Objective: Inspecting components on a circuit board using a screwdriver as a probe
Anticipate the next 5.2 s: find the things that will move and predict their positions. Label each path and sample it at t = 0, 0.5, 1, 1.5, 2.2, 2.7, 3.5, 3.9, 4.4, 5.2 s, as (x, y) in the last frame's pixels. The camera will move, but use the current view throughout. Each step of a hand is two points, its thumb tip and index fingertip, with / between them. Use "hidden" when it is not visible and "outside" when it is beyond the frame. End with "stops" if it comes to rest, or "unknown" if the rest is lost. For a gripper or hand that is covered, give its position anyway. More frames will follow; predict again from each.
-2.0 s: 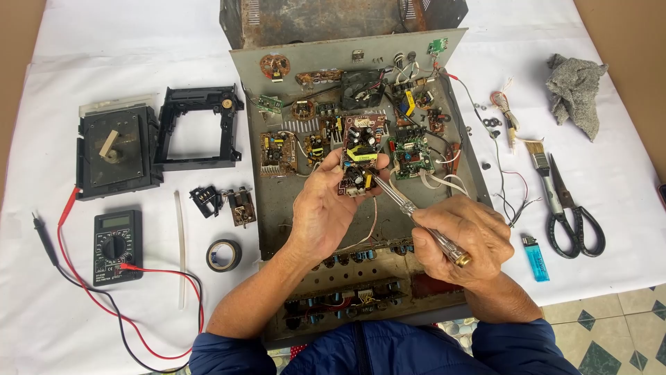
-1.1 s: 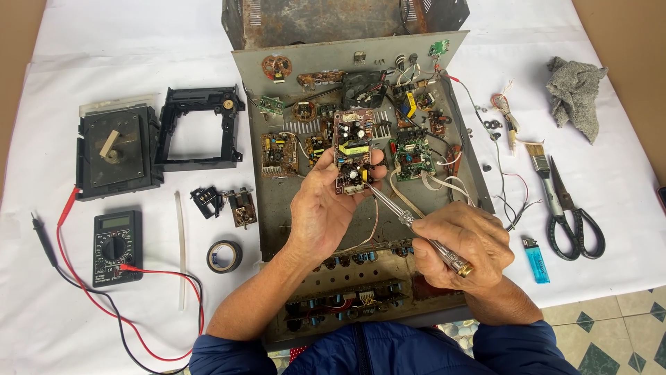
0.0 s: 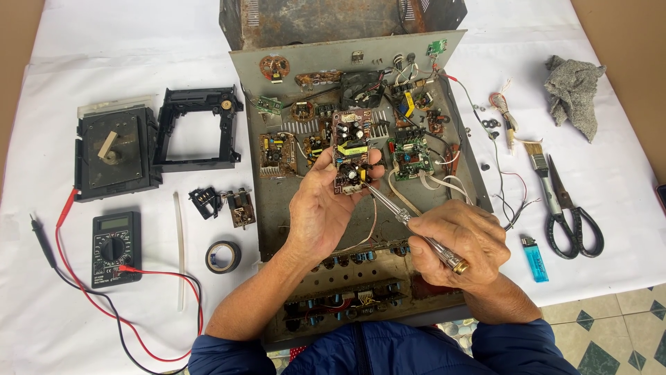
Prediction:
clear-handled tester screwdriver: (416, 227) (415, 230) (406, 230) (406, 225) (413, 222) (406, 222) (404, 212) (413, 226) (408, 225) (398, 219)
right hand: (410, 237)/(412, 224) (413, 241)/(412, 228) (401, 242)/(401, 230) (402, 233)/(401, 221) (407, 231)/(413, 220) (401, 230)/(402, 219) (396, 220)/(399, 210) (405, 238)/(416, 228) (400, 238)/(403, 226) (389, 226)/(389, 217)

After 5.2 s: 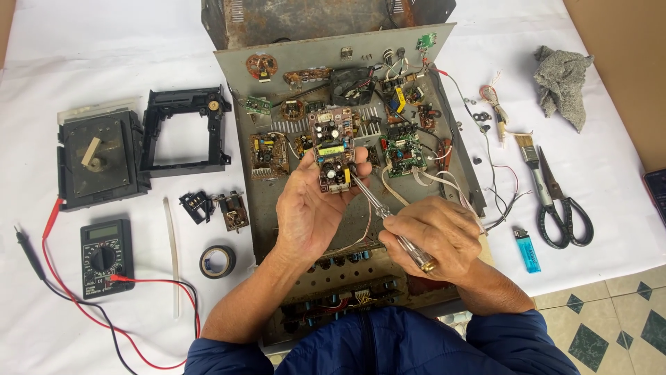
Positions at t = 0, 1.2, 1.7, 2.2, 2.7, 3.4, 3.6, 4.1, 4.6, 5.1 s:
small brown circuit board with yellow-green transformer: (334, 150) (315, 140) (321, 142) (322, 143) (331, 148) (340, 152) (341, 152) (341, 153) (355, 158) (356, 160)
clear-handled tester screwdriver: (392, 222) (387, 230) (389, 227) (397, 225) (400, 219) (404, 221) (404, 220) (419, 218) (415, 219) (410, 223)
left hand: (320, 170)/(340, 146) (302, 163)/(323, 138) (306, 162)/(327, 141) (306, 162)/(327, 143) (313, 167)/(336, 146) (320, 171)/(345, 150) (321, 171)/(346, 149) (321, 169)/(347, 149) (330, 174)/(358, 152) (334, 174)/(359, 152)
right hand: (383, 229)/(383, 219) (381, 242)/(378, 231) (380, 235)/(378, 226) (389, 234)/(389, 225) (393, 227)/(394, 217) (398, 231)/(402, 220) (398, 231)/(403, 220) (416, 227)/(422, 218) (411, 227)/(416, 218) (407, 233)/(409, 222)

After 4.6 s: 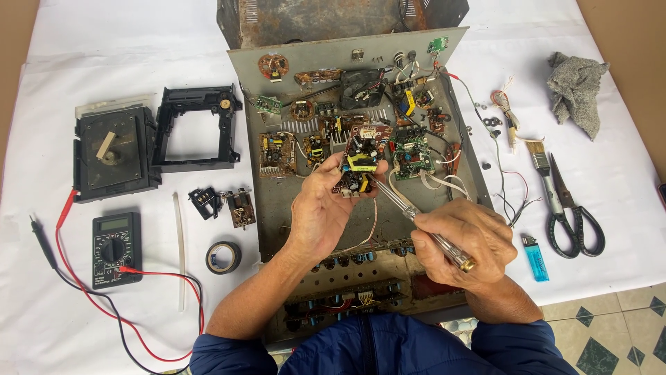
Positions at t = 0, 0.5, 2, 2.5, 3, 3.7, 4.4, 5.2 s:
small brown circuit board with yellow-green transformer: (362, 159) (363, 161) (350, 152) (353, 155) stops
clear-handled tester screwdriver: (420, 221) (415, 225) (414, 207) (409, 209) (413, 209) (419, 205) (420, 205) (428, 208)
left hand: (337, 174)/(365, 153) (341, 174)/(366, 154) (330, 159)/(356, 148) (327, 157)/(358, 148) (333, 161)/(361, 151) stops
right hand: (416, 229)/(421, 220) (412, 234)/(415, 224) (408, 215)/(410, 206) (400, 217)/(404, 209) (407, 217)/(410, 209) (411, 211)/(418, 201) (409, 211)/(419, 202) (421, 213)/(430, 205)

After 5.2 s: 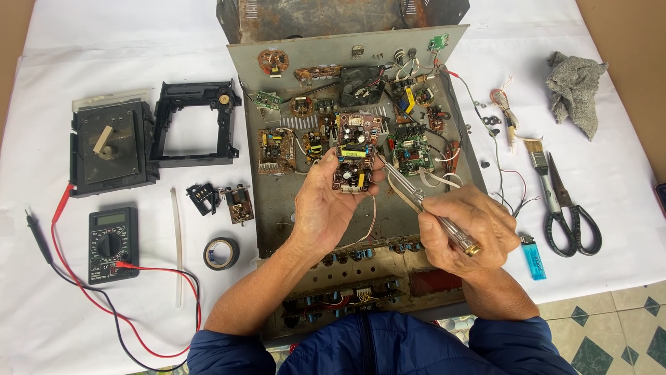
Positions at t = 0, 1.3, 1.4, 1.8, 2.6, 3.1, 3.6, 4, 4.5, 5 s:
small brown circuit board with yellow-green transformer: (355, 152) (352, 140) (347, 137) (325, 124) (320, 139) (318, 149) (318, 154) (317, 155) (314, 157) (313, 159)
clear-handled tester screwdriver: (428, 204) (423, 149) (414, 142) (386, 122) (383, 145) (376, 157) (379, 160) (380, 161) (375, 164) (376, 166)
left hand: (335, 158)/(360, 148) (332, 141)/(358, 137) (326, 136)/(353, 134) (303, 119)/(330, 124) (299, 129)/(326, 133) (299, 137)/(326, 143) (299, 143)/(324, 147) (300, 144)/(324, 148) (297, 146)/(321, 148) (293, 149)/(321, 151)
right hand: (421, 209)/(431, 201) (428, 147)/(426, 141) (416, 138)/(417, 132) (381, 121)/(387, 114) (375, 141)/(385, 139) (369, 156)/(377, 152) (373, 161)/(382, 157) (373, 161)/(381, 159) (367, 163)/(373, 160) (373, 170)/(374, 164)

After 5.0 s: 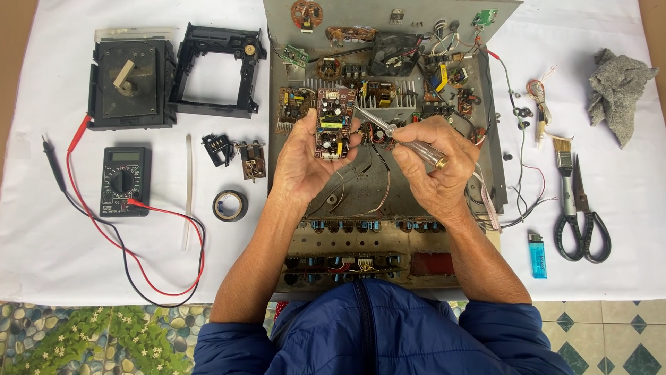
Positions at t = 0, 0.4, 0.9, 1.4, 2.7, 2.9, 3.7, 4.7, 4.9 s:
clear-handled tester screwdriver: (400, 136) (399, 140) (396, 140) (398, 143) (399, 145) (399, 144) (396, 166) (407, 165) (410, 171)
left hand: (316, 109)/(343, 115) (313, 109)/(343, 114) (310, 109)/(340, 115) (312, 107)/(343, 114) (310, 113)/(341, 119) (310, 113)/(341, 119) (310, 109)/(342, 115) (328, 166)/(340, 107) (330, 159)/(341, 104)
right hand: (397, 140)/(399, 135) (398, 142)/(399, 139) (395, 142)/(394, 139) (398, 145)/(397, 142) (405, 150)/(405, 146) (403, 148)/(403, 145) (393, 165)/(394, 162) (412, 169)/(411, 164) (415, 175)/(416, 170)

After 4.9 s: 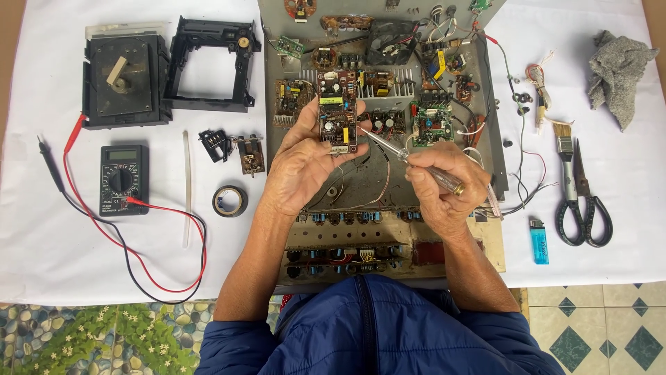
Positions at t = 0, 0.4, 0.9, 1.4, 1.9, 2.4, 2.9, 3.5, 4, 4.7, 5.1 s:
clear-handled tester screwdriver: (410, 159) (406, 167) (406, 171) (405, 177) (402, 180) (392, 169) (386, 169) (390, 181) (395, 186) (390, 186) (387, 184)
left hand: (328, 149)/(338, 93) (329, 149)/(328, 87) (329, 153)/(330, 86) (328, 146)/(328, 87) (331, 145)/(331, 86) (332, 143)/(337, 98) (316, 123)/(335, 97) (318, 128)/(332, 102) (316, 131)/(332, 104) (314, 132)/(333, 103) (310, 131)/(331, 105)
right hand: (415, 163)/(415, 158) (409, 168)/(411, 165) (405, 173)/(411, 170) (409, 179)/(408, 174) (402, 182)/(403, 175) (383, 167)/(389, 160) (374, 167)/(379, 163) (382, 183)/(385, 177) (383, 193)/(389, 183) (384, 193)/(386, 185) (381, 191)/(382, 183)

